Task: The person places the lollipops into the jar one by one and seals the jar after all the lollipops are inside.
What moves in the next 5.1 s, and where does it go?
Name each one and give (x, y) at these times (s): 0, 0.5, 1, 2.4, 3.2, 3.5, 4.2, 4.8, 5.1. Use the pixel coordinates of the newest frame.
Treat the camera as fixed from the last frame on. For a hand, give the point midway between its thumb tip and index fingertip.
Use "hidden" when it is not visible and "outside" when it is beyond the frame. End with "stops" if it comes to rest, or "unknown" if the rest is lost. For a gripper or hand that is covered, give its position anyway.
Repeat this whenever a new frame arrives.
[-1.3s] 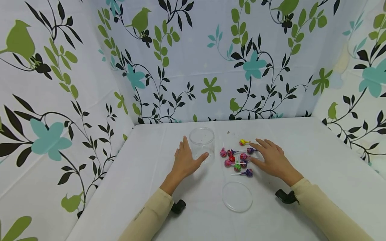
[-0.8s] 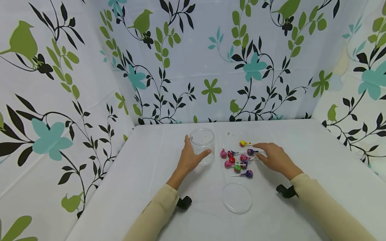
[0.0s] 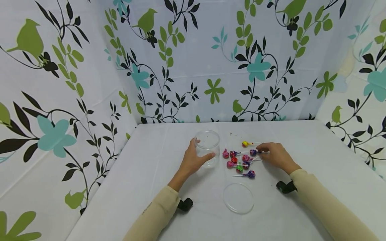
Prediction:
purple lollipop: (254, 153) (255, 153) (254, 148) (225, 137) (215, 138) (212, 139) (209, 149) (210, 158) (210, 158)
left hand: (202, 144) (203, 145) (203, 146) (207, 149) stops
right hand: (255, 151) (257, 152) (256, 148) (228, 138) (217, 139) (215, 140) (211, 141) (230, 135) (240, 134)

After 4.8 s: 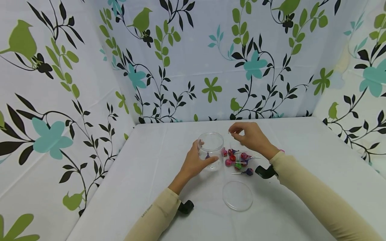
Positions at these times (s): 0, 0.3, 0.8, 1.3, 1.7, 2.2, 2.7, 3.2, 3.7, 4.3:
right hand: (228, 133) (237, 133) (246, 133) (248, 136) (247, 139) (247, 142) (248, 143) (249, 145) (250, 144) (248, 141)

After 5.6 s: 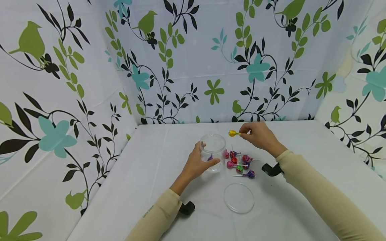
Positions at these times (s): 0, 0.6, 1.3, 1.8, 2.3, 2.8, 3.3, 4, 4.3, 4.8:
yellow lollipop: (233, 133) (223, 132) (212, 138) (210, 148) (211, 159) stops
right hand: (237, 135) (227, 135) (217, 140) (214, 141) (227, 137) (243, 137) (254, 138) (266, 143) (272, 146) (275, 150)

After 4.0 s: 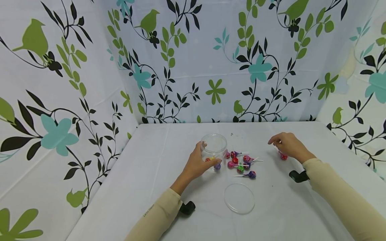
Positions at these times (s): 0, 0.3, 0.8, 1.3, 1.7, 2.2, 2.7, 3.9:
pink lollipop: (283, 157) (283, 157) (283, 156) (283, 157) (278, 157) (273, 155) (268, 151) (253, 144)
right hand: (268, 144) (273, 146) (276, 151) (276, 152) (274, 154) (274, 154) (271, 152) (255, 146)

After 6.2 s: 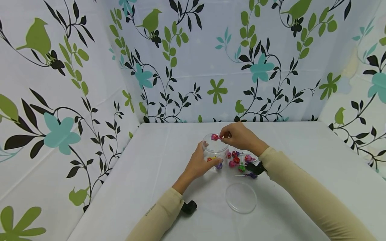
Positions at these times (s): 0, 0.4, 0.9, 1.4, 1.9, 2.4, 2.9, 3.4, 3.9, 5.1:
pink lollipop: (215, 137) (213, 144) (218, 156) stops
right hand: (217, 140) (216, 140) (222, 138) (232, 139) (238, 142) (239, 146) (239, 149) (239, 152) stops

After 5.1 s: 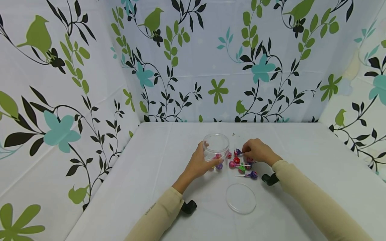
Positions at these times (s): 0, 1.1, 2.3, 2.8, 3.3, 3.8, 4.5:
dark purple lollipop: (238, 152) (239, 145) (238, 138) (236, 136) (231, 134) (228, 133) (219, 135)
right hand: (239, 154) (241, 148) (240, 141) (238, 139) (233, 137) (231, 136) (222, 138)

